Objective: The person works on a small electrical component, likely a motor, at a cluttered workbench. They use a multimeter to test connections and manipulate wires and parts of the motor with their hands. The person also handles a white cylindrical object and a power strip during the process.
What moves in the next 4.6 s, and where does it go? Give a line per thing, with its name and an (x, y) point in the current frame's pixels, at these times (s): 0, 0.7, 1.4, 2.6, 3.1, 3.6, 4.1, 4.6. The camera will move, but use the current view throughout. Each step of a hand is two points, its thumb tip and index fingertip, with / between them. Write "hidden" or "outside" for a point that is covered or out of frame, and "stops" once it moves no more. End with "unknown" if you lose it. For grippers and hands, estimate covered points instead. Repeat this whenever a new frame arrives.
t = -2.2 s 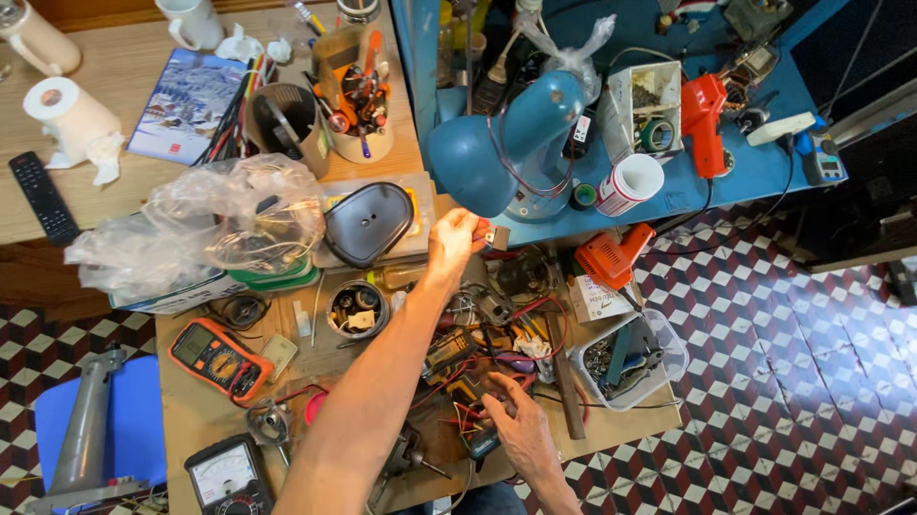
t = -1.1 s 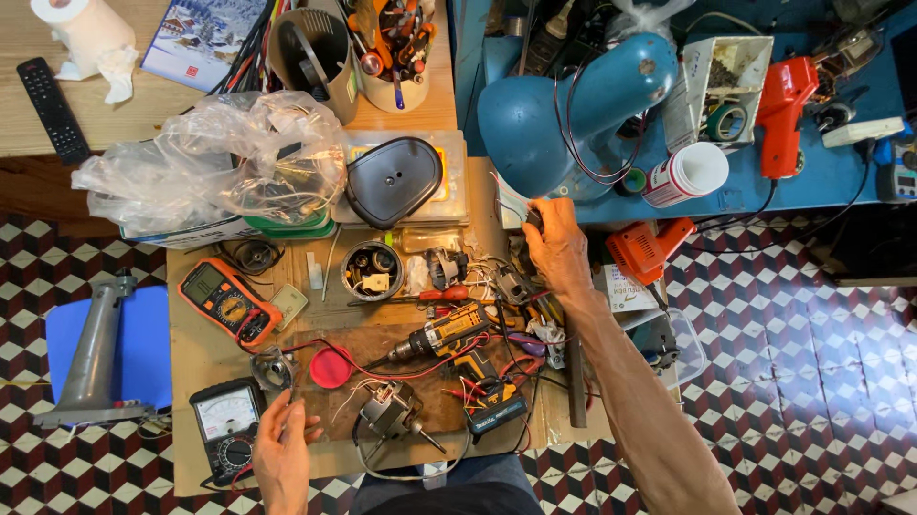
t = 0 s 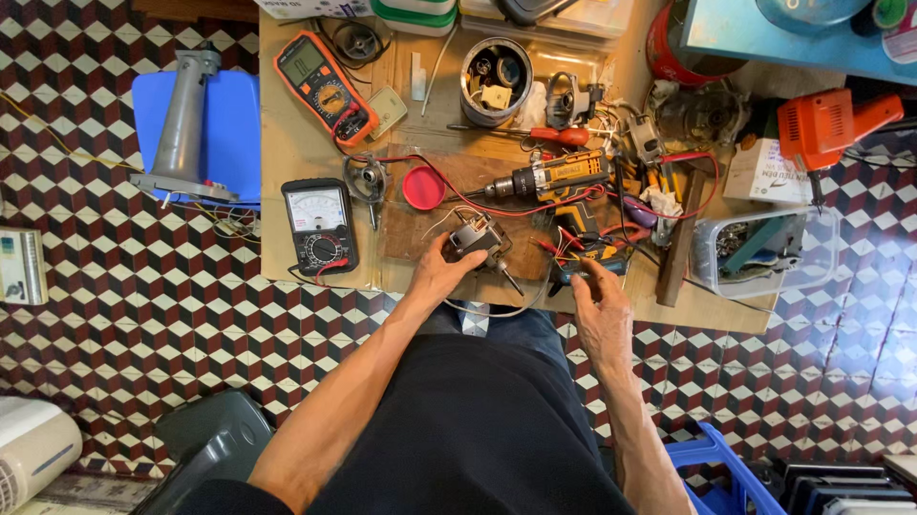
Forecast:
small metal electric motor with shaft: (474, 240) (485, 245) (496, 255) (482, 250) (487, 267) (537, 288) (518, 292) (498, 289)
red and black multimeter test leads: (513, 213) (513, 213) (538, 207) (538, 104) (528, 116) stops
left hand: (480, 257)/(446, 236) (480, 246)/(459, 223) (471, 338)/(448, 326) (517, 247)/(456, 257) (514, 280)/(467, 255) (571, 312)/(499, 264) (506, 308)/(512, 276) (492, 302)/(486, 276)
right hand: (577, 277)/(585, 258) (569, 335)/(575, 318) (602, 221)/(592, 202) (622, 113)/(618, 73) (592, 265)/(586, 247) (603, 256)/(585, 245) (600, 280)/(581, 272) (589, 318)/(574, 317)

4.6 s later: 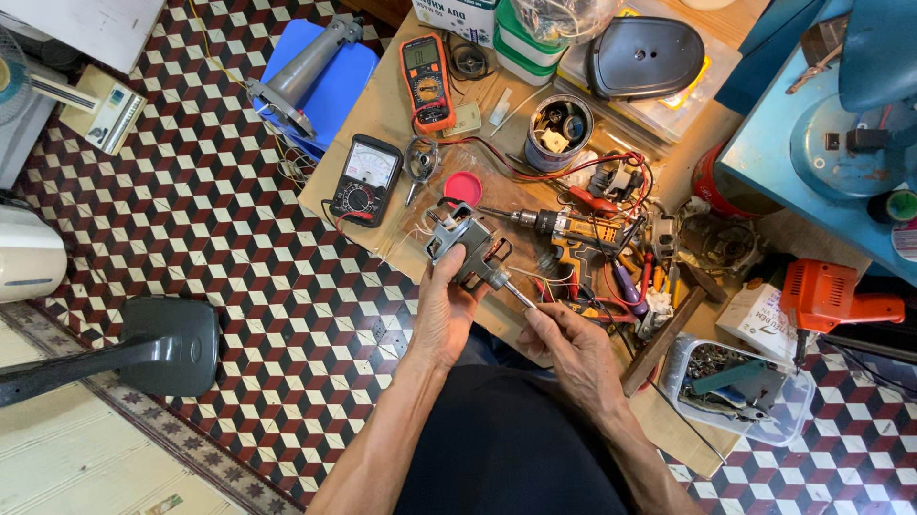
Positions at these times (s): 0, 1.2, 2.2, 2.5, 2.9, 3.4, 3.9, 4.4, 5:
small metal electric motor with shaft: (468, 250) (529, 234) (648, 201) (649, 198) (654, 193) (675, 182) (714, 170) (757, 169) (726, 145)
left hand: (456, 252)/(465, 237) (515, 223)/(521, 223) (662, 174)/(649, 195) (654, 170)/(642, 193) (650, 160)/(638, 184) (662, 147)/(667, 186) (689, 133)/(699, 173) (728, 138)/(745, 179) (704, 104)/(709, 160)
right hand: (535, 316)/(523, 316) (619, 256)/(597, 265) (743, 239)/(707, 246) (729, 234)/(699, 240) (741, 220)/(705, 238) (756, 190)/(746, 195) (781, 169)/(789, 165) (817, 177)/(828, 172) (790, 139)/(802, 127)

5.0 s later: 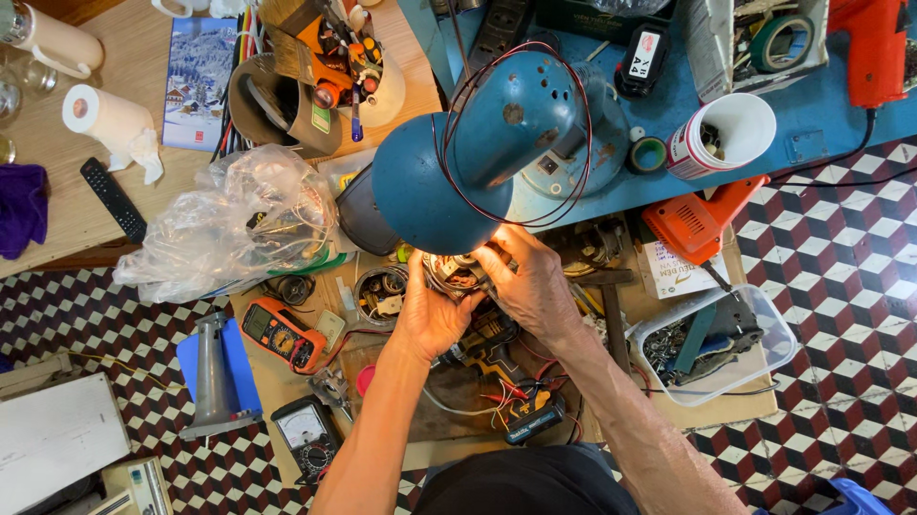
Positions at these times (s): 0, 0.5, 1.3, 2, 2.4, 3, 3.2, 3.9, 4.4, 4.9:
small metal electric motor with shaft: (454, 270) (449, 274) (447, 277) (443, 281) (445, 291) (469, 304) (466, 313) (432, 286) (424, 283) (436, 285)
left hand: (418, 239)/(474, 252) (410, 240)/(466, 253) (407, 241)/(465, 255) (407, 245)/(462, 262) (438, 288)/(427, 275) (494, 330)/(432, 274) (496, 340)/(432, 285) (399, 280)/(426, 272) (392, 262)/(424, 255) (399, 265)/(440, 264)
right hand: (477, 251)/(477, 229) (480, 252)/(480, 242) (479, 252)/(481, 240) (469, 271)/(477, 259) (506, 329)/(507, 318) (516, 321)/(507, 312) (514, 319)/(507, 310) (499, 278)/(497, 266) (472, 261)/(482, 247) (468, 258)/(479, 242)

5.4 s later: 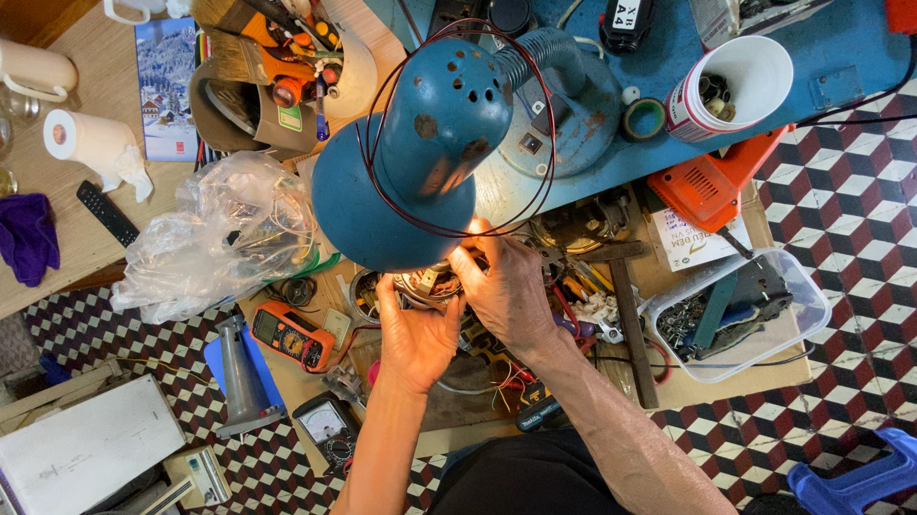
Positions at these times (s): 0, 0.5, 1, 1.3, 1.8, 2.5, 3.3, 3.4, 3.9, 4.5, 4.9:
right hand: (451, 251)/(460, 224) (441, 258)/(451, 236) (441, 262)/(452, 245) (439, 265)/(448, 246) (440, 276)/(448, 256) (446, 282)/(452, 258) stops

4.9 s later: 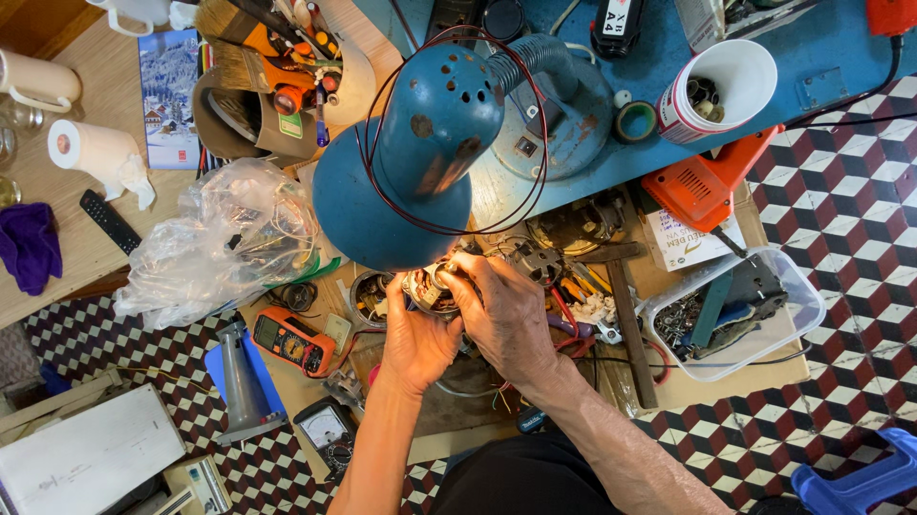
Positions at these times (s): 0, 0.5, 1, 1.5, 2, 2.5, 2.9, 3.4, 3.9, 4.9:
small metal electric motor with shaft: (431, 288) (432, 288) (428, 289) (429, 316) (427, 387) (392, 485) (413, 500) outside (454, 468) (514, 297)
left hand: (399, 269)/(452, 268) (398, 269)/(452, 268) (397, 270)/(450, 268) (392, 320)/(430, 303) (393, 421)/(416, 375) outside/(375, 449) outside/(362, 501) outside/(403, 504) outside/(430, 507) (394, 318)/(420, 304)
right hand: (447, 285)/(453, 261) (445, 286)/(453, 264) (445, 287)/(452, 266) (494, 301)/(498, 295) (516, 360)/(531, 390) (474, 463)/(483, 426) (431, 469)/(451, 446) (456, 492)/(458, 484) (498, 467)/(477, 467) (580, 305)/(530, 306)

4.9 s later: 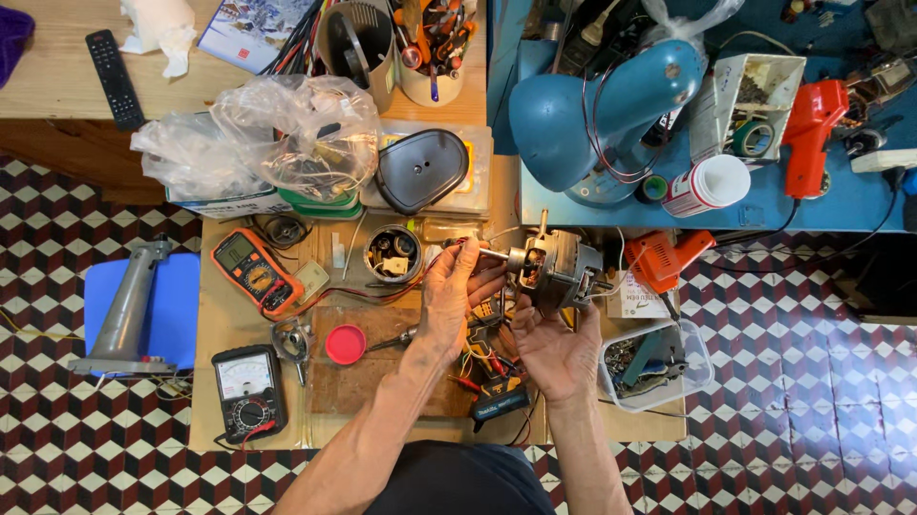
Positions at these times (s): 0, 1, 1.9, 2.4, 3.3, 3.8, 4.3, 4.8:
small metal electric motor with shaft: (556, 267) (564, 251) (564, 252) (564, 251) (559, 251) (561, 256) (556, 254) (445, 315)
left hand: (470, 245)/(483, 249) (477, 226)/(489, 230) (478, 227)/(488, 233) (479, 227)/(489, 234) (474, 231)/(486, 236) (471, 234)/(485, 241) (461, 233)/(477, 239) (383, 319)/(426, 316)
right hand: (588, 295)/(549, 288) (591, 278)/(552, 271) (592, 278)/(552, 271) (594, 278)/(553, 271) (594, 280)/(554, 273) (592, 281)/(551, 276) (589, 281)/(547, 277) (489, 327)/(452, 325)

